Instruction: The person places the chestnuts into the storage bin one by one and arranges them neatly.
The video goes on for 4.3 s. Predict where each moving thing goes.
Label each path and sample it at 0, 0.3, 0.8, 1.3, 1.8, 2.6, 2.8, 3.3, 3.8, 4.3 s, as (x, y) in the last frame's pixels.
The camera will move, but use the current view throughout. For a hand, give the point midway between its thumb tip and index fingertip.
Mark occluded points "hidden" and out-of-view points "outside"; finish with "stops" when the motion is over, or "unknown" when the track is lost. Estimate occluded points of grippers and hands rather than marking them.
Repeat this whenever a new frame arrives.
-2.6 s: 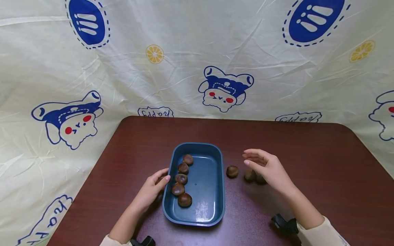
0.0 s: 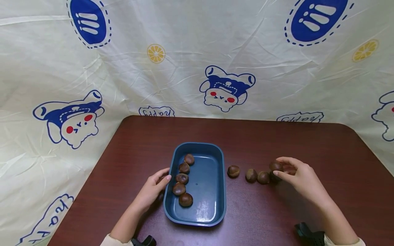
brown chestnut: (276, 167) (250, 165) (210, 175) (197, 196) (201, 209) (202, 214) stops
right hand: (280, 164) (255, 163) (215, 174) (202, 195) (207, 206) (209, 181) (220, 173) (256, 164) (277, 163) (278, 173)

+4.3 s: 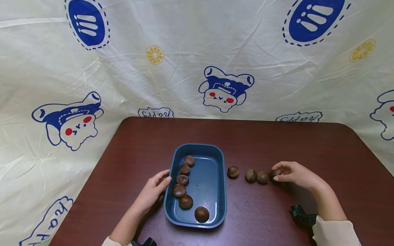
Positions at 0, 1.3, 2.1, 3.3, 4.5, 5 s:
brown chestnut: (275, 176) (243, 161) (200, 182) (199, 200) stops
right hand: (278, 173) (249, 158) (204, 181) (204, 182) (266, 168) (265, 176)

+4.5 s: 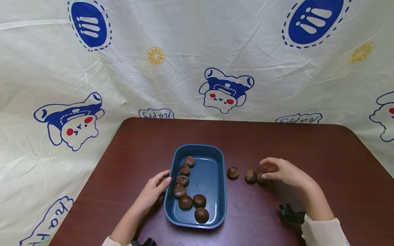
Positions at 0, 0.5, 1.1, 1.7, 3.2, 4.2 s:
brown chestnut: (262, 178) (262, 178) (262, 169) (246, 161) (195, 186) (196, 188)
right hand: (266, 169) (265, 177) (266, 167) (251, 159) (199, 186) (200, 176)

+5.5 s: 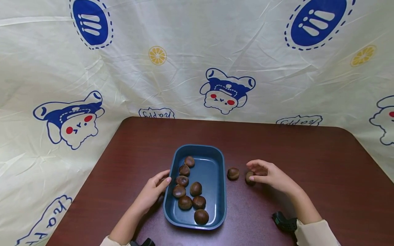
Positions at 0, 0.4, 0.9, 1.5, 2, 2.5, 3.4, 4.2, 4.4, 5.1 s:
brown chestnut: (250, 178) (251, 178) (251, 174) (239, 165) (212, 163) (198, 167) (193, 174) stops
right hand: (254, 170) (254, 176) (253, 173) (242, 164) (216, 162) (201, 167) (199, 172) (202, 163) (207, 158) (234, 159)

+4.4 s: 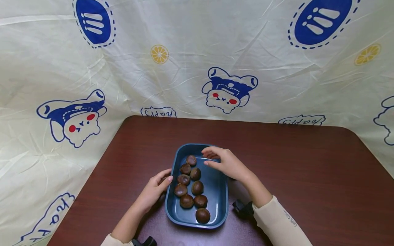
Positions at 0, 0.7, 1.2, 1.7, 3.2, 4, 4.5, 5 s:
brown chestnut: (235, 173) (235, 173) (235, 173) (235, 173) (229, 157) (204, 157) (201, 162) (201, 164)
right hand: (209, 158) (236, 158) (240, 166) (241, 172) (232, 156) (209, 156) (206, 162) (206, 161)

